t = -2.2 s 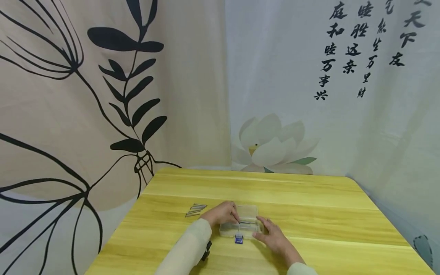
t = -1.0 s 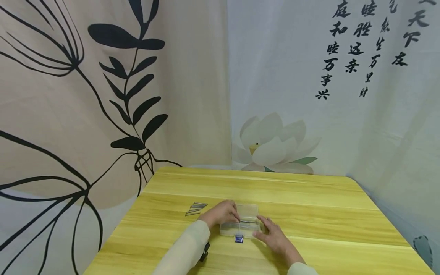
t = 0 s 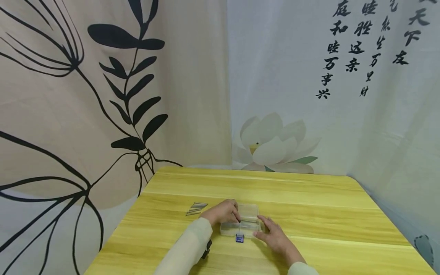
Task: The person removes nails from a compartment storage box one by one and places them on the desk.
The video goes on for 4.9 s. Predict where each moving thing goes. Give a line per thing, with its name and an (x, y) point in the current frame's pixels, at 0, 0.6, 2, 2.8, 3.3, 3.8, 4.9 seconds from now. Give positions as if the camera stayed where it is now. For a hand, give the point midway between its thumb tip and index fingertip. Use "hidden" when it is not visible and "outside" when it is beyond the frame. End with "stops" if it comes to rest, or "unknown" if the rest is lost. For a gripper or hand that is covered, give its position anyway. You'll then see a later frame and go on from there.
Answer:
thin metal nail: (246, 222) (246, 222) (223, 203) (195, 209) (194, 213) stops
left hand: (235, 223) (235, 223) (214, 203) (186, 208) (185, 213) (186, 213) (197, 200)

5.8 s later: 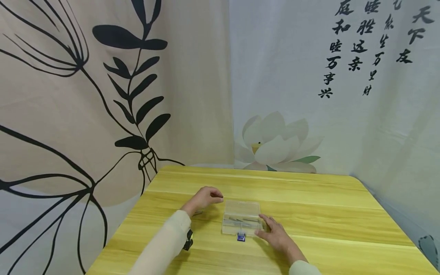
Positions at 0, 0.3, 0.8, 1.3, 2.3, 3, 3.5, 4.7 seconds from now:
thin metal nail: hidden hidden hidden hidden hidden (248, 222) (249, 221) (218, 196)
left hand: (219, 199) (227, 201) (240, 213) (241, 217) (238, 220) (240, 222) (240, 221) (212, 197)

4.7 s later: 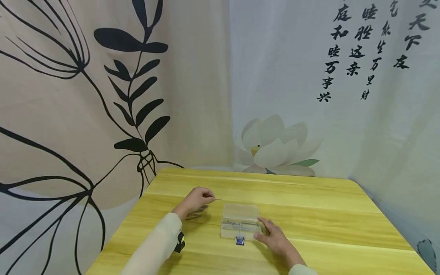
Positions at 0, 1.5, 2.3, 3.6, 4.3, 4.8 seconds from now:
thin metal nail: (217, 199) (195, 211) (195, 220) (191, 222) stops
left hand: (211, 199) (188, 214) (189, 218) (212, 202) (237, 213) (239, 220)

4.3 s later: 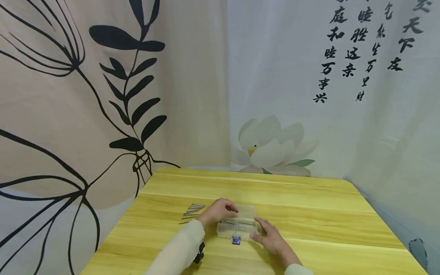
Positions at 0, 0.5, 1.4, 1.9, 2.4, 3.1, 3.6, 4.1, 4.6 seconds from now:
left hand: (233, 213) (236, 220) (237, 222) (236, 223) stops

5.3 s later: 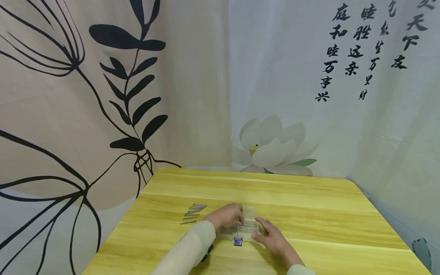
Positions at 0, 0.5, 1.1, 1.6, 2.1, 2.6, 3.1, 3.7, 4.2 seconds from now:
thin metal nail: (247, 226) (246, 225) (234, 209) (208, 206) (188, 215) (187, 223) stops
left hand: (239, 226) (236, 223) (223, 209) (198, 205) (178, 217) (176, 225) (176, 223) (194, 208) (218, 207)

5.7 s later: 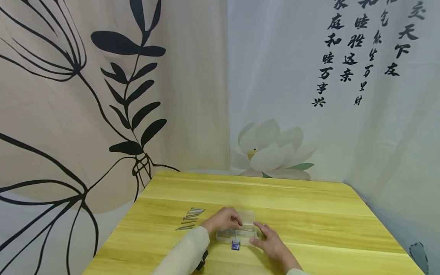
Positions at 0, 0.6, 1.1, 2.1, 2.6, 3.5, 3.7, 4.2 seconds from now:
thin metal nail: hidden hidden hidden (244, 231) (243, 227) (226, 213) (218, 211) (199, 209)
left hand: (237, 227) (237, 228) (237, 229) (236, 229) (234, 226) (217, 212) (209, 211) (192, 209)

